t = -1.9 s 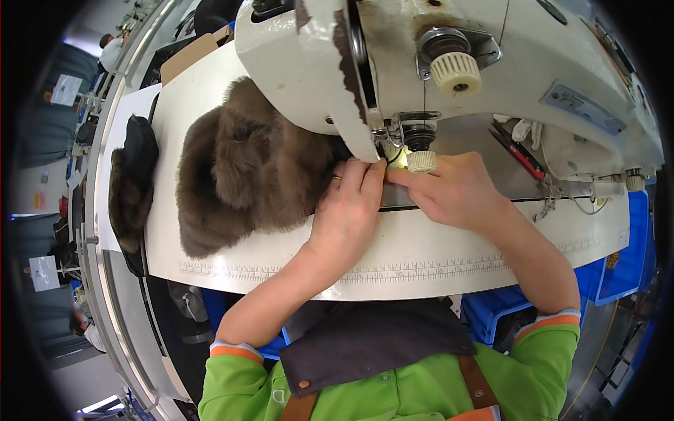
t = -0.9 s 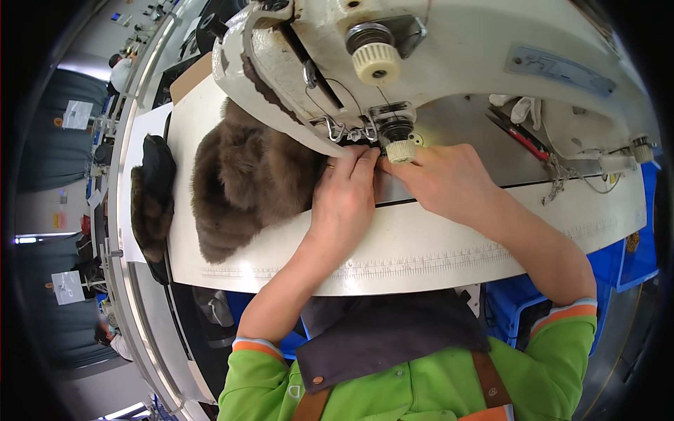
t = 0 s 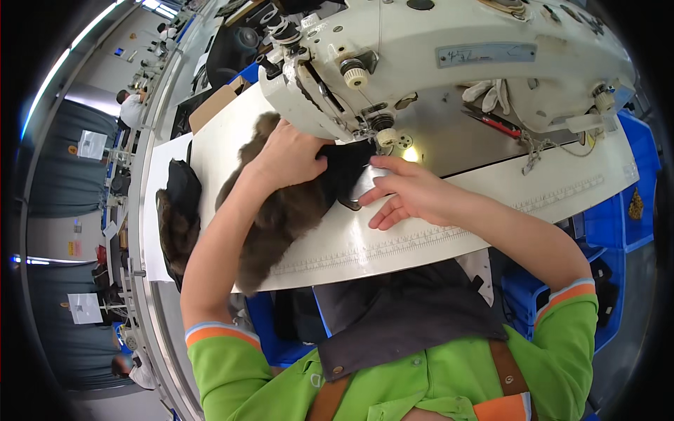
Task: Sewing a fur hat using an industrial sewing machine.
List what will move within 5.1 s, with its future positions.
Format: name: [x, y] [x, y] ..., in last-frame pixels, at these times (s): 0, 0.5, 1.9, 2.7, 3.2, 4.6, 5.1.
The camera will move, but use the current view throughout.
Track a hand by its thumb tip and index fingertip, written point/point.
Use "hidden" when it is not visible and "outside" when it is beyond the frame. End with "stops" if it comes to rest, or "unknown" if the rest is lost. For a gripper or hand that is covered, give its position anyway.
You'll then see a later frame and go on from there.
brown fur hat with black lining: [284, 200] [282, 216] [294, 237] [293, 234] [302, 249] [308, 242] [280, 223]
left hand: [321, 157]/[334, 136] [304, 156]/[311, 148] [344, 164]/[343, 152] [339, 158]/[335, 148] [360, 163]/[352, 158] [355, 158]/[344, 149] [359, 168]/[353, 163]
right hand: [378, 183]/[376, 166] [324, 171]/[322, 192] [345, 175]/[347, 185] [344, 175]/[348, 187] [350, 180]/[351, 187] [380, 168]/[391, 174] [397, 178]/[380, 167]

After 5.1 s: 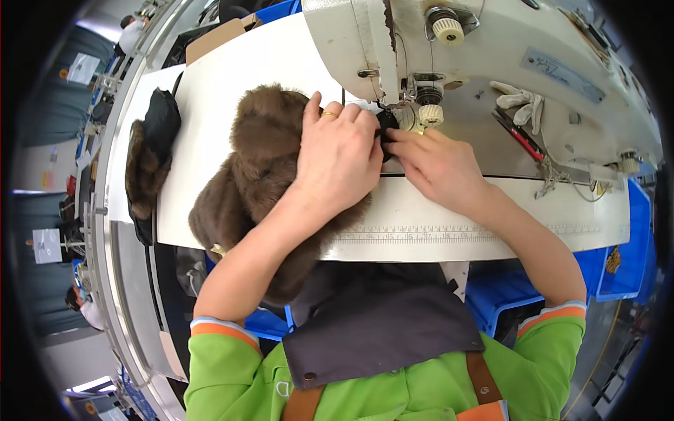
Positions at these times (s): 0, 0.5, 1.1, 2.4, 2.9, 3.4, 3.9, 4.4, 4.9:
brown fur hat with black lining: [265, 179] [255, 159] [261, 149] [261, 144] [258, 145] [257, 144] [257, 144] [256, 135] [254, 135]
left hand: [373, 139]/[368, 132] [365, 132]/[366, 126] [381, 158]/[381, 146] [378, 160]/[384, 141] [375, 156]/[378, 137] [377, 154]/[381, 135] [381, 161]/[384, 138] [376, 161]/[379, 146] [378, 158]/[383, 137]
right hand: [409, 162]/[395, 145] [416, 176]/[397, 162] [418, 178]/[406, 168] [417, 180]/[400, 168] [417, 179]/[400, 167] [418, 181]/[403, 168] [417, 183]/[407, 170] [417, 183]/[410, 172] [419, 184]/[412, 173]

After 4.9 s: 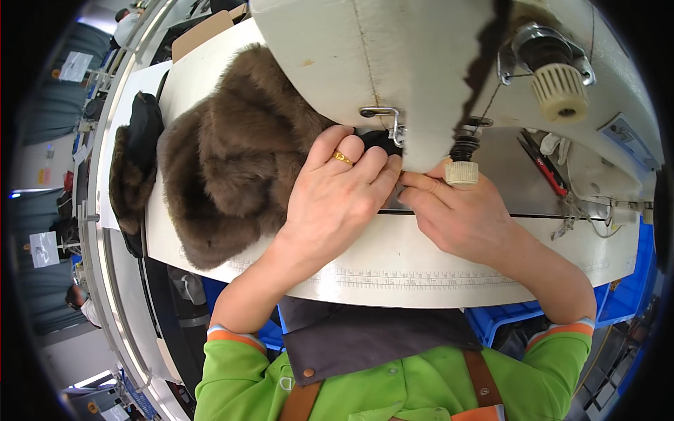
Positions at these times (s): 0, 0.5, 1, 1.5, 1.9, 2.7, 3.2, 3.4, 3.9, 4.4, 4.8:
brown fur hat with black lining: [237, 156] [241, 149] [231, 152] [249, 181] [254, 223] [284, 253] [280, 242] [276, 241] [281, 241] [282, 239] [261, 228]
left hand: [381, 185]/[388, 161] [387, 171]/[392, 150] [358, 146]/[362, 129] [346, 157]/[340, 112] [338, 154]/[328, 147] [363, 180]/[345, 141] [370, 160]/[368, 142] [361, 158]/[367, 136] [358, 119]/[364, 108] [354, 154]/[367, 130] [380, 144]/[380, 122]
right hand: [426, 214]/[420, 202] [425, 193]/[418, 184] [412, 188]/[395, 168] [381, 211]/[371, 183] [358, 179]/[345, 162] [390, 170]/[385, 178] [383, 159]/[372, 167] [365, 161]/[371, 171] [396, 152]/[393, 161] [375, 191]/[377, 196] [343, 203]/[338, 165]

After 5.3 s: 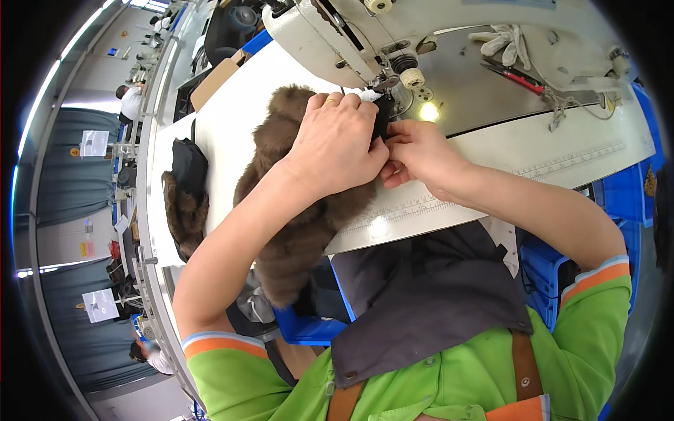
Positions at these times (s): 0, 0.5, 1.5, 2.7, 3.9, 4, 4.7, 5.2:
brown fur hat with black lining: [305, 216] [310, 218] [313, 203] [293, 173] [282, 172] [282, 172] [281, 168] [302, 185]
left hand: [369, 139]/[366, 119] [379, 151]/[372, 121] [364, 122]/[366, 110] [386, 133]/[388, 122] [375, 128]/[381, 114] [374, 128]/[380, 114] [363, 126]/[377, 111] [345, 118]/[349, 111]
right hand: [385, 151]/[377, 146] [395, 143]/[389, 135] [399, 127]/[403, 134] [433, 149]/[408, 140] [425, 151]/[410, 139] [425, 151]/[410, 139] [417, 149]/[402, 134] [415, 145]/[379, 132]

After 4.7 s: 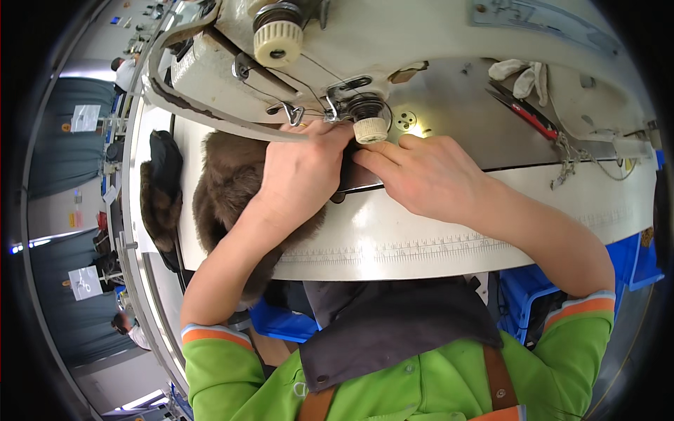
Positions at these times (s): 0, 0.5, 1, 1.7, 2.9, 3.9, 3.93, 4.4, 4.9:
brown fur hat with black lining: [240, 189] [262, 207] [274, 217] [280, 246] [274, 246] [281, 236] [281, 236] [278, 237] [301, 254]
left hand: [334, 145]/[353, 129] [313, 137]/[320, 126] [323, 147]/[326, 127] [335, 198]/[327, 147] [331, 166]/[337, 147] [342, 148]/[343, 152] [342, 146]/[343, 151] [342, 130]/[341, 121] [338, 157]/[334, 141]
right hand: [392, 177]/[377, 159] [392, 171]/[352, 153] [383, 178]/[355, 160] [388, 163]/[359, 154] [337, 148]/[332, 165] [353, 140]/[357, 151] [353, 141]/[358, 153] [358, 130]/[356, 147] [362, 141]/[369, 153]

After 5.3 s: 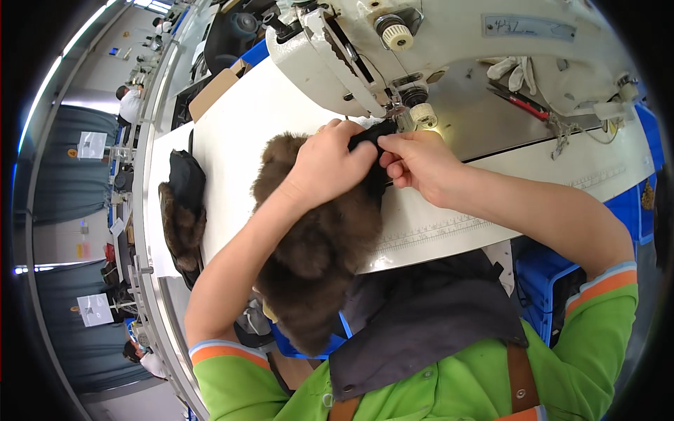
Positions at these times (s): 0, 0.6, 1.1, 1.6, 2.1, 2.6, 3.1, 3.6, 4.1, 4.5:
brown fur hat with black lining: [321, 237] [328, 235] [331, 235] [332, 241] [335, 243] [327, 236] [324, 235] [329, 238] [345, 246] [346, 246]
left hand: [368, 150]/[355, 136] [385, 155]/[368, 141] [381, 142]/[383, 142] [382, 151]/[381, 137] [393, 154]/[393, 148] [373, 135]/[372, 121] [380, 135]/[377, 113] [392, 125]/[386, 107] [393, 160]/[383, 145] [396, 143]/[378, 146]
right hand: [380, 142]/[383, 152] [401, 130]/[402, 148] [388, 133]/[388, 149] [405, 142]/[407, 154] [410, 134]/[416, 154] [403, 146]/[403, 156] [401, 145]/[403, 160] [403, 150]/[405, 162] [408, 150]/[410, 163] [410, 149]/[413, 166]

